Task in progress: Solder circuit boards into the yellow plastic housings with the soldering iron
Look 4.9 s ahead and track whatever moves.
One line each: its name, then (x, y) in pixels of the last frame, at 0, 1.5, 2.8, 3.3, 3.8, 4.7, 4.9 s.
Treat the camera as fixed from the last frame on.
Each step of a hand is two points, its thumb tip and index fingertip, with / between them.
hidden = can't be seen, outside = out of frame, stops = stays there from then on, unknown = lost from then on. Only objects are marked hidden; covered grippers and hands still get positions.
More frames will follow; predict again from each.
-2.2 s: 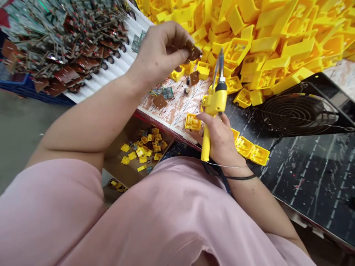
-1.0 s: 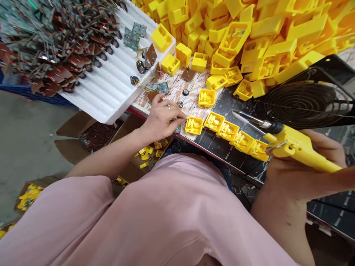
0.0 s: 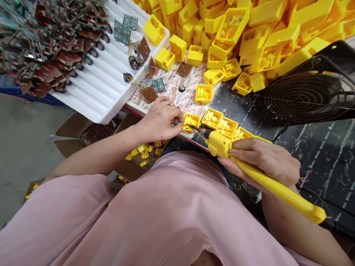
yellow soldering iron: (233, 154) (244, 151) (267, 146) (274, 138) (265, 114) (240, 107) (237, 115)
yellow plastic housing: (191, 122) (191, 122) (191, 122) (156, 144) hidden hidden hidden
small wired circuit board: (173, 126) hidden (177, 128) (139, 139) hidden hidden hidden
left hand: (180, 121)/(179, 125) (182, 116)/(183, 118) (183, 112)/(182, 112) (171, 121)/(176, 117) (175, 80)/(175, 82) (180, 111)/(181, 113) (184, 108)/(184, 109)
right hand: (217, 157)/(229, 158) (232, 151)/(243, 143) (259, 162)/(278, 124) (253, 149)/(284, 121) (227, 130)/(234, 121) (206, 132)/(210, 112) unknown

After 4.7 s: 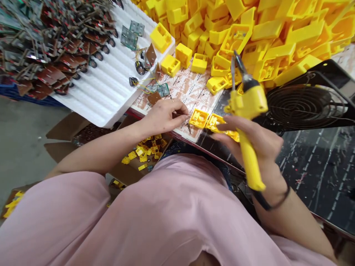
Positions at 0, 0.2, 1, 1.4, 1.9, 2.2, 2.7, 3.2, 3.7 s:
yellow soldering iron: (247, 115) (244, 122) (235, 145) (246, 145) (247, 144) (246, 147) (237, 146) (249, 146) (246, 147)
left hand: (185, 116)/(185, 117) (189, 113)/(188, 114) (190, 111)/(189, 111) (190, 111)/(188, 110) (191, 110)/(192, 111) (190, 111)/(190, 111) stops

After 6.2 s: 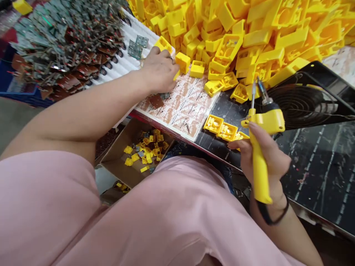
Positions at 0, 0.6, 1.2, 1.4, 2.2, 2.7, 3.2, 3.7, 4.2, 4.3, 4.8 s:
yellow soldering iron: (262, 133) (230, 119) (244, 118) (238, 118) (222, 109) (217, 110) (231, 110) (213, 118) (296, 151) (282, 154) (241, 163)
yellow plastic housing: (175, 72) (192, 116) (196, 108) (196, 108) (200, 122) (204, 126) (205, 127) (200, 128) stops
small wired circuit board: (165, 95) (165, 95) (164, 95) (164, 95) (177, 108) (186, 116) hidden hidden hidden hidden hidden
left hand: (176, 80)/(177, 77) (190, 125)/(195, 106) (176, 100)/(180, 100) (164, 93)/(163, 94) (176, 104)/(178, 113) (188, 107)/(185, 102) (192, 112)/(193, 114) (189, 122)/(188, 124) (190, 127)/(189, 128) stops
right hand: (238, 142)/(243, 127) (211, 134)/(212, 122) (215, 137)/(221, 122) (212, 137)/(218, 123) (204, 129)/(203, 114) (199, 130)/(201, 116) (208, 135)/(215, 114) (198, 133)/(198, 121) (274, 151)/(293, 125) (254, 148)/(276, 127) (225, 157)/(234, 160)

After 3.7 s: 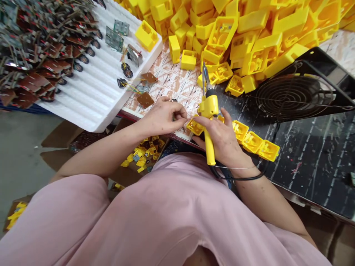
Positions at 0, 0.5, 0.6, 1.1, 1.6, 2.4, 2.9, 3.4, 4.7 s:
yellow soldering iron: (209, 115) (296, 146) (282, 150) (239, 161) (232, 165) (242, 162) (246, 157) (246, 156) (277, 138)
left hand: (183, 120)/(183, 121) (185, 124)/(184, 126) (186, 125)/(184, 126) (186, 122)/(183, 124) (187, 123)/(184, 125) (188, 123)/(184, 124) (183, 115)/(183, 111) (191, 116)/(190, 118) (197, 131)/(204, 108)
right hand: (194, 131)/(193, 118) (273, 147)/(292, 119) (253, 145)/(275, 122) (223, 155)/(233, 159) (219, 159)/(228, 168) (231, 159)/(235, 168) (231, 152)/(260, 139) (230, 150)/(241, 157) (244, 147)/(244, 131)

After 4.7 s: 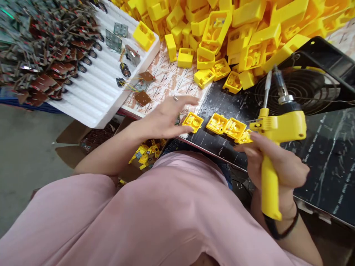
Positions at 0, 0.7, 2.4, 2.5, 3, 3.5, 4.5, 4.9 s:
yellow soldering iron: (275, 137) (231, 114) (311, 157) (300, 159) (247, 158) (251, 163) (260, 158) (250, 166)
yellow plastic housing: (217, 124) (206, 125) stops
small wired circuit board: (143, 98) (146, 92) hidden hidden hidden hidden hidden hidden
left hand: (193, 129)/(200, 106) (151, 68)/(146, 81) (193, 119)/(193, 122) (196, 118)/(196, 121) (199, 114)/(195, 118) (200, 115)/(194, 118) (196, 118)/(196, 120) (195, 121)/(192, 124)
right hand: (240, 146)/(240, 130) (208, 133)/(211, 124) (315, 170)/(325, 136) (342, 191)/(312, 141) (232, 154)/(245, 159) (236, 156)/(246, 164) (247, 152)/(283, 144) (232, 161)/(243, 165)

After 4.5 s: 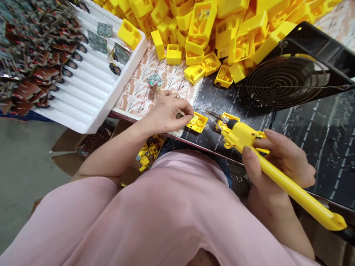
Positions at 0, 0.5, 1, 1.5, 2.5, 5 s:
yellow soldering iron: (252, 150) (243, 159) (231, 163) hidden (213, 89) hidden
yellow plastic housing: (229, 120) (229, 120) (229, 120) (229, 120) (196, 108) (197, 112)
small wired circuit board: (155, 81) (155, 81) (155, 81) (155, 81) (162, 87) hidden
left hand: (188, 115)/(189, 117) (187, 118)/(185, 122) (187, 120)/(184, 121) (185, 119)/(182, 122) (167, 94)/(168, 90) (190, 105)/(190, 97)
right hand: (240, 145)/(272, 134) (226, 156)/(236, 159) (223, 162)/(228, 168) unknown

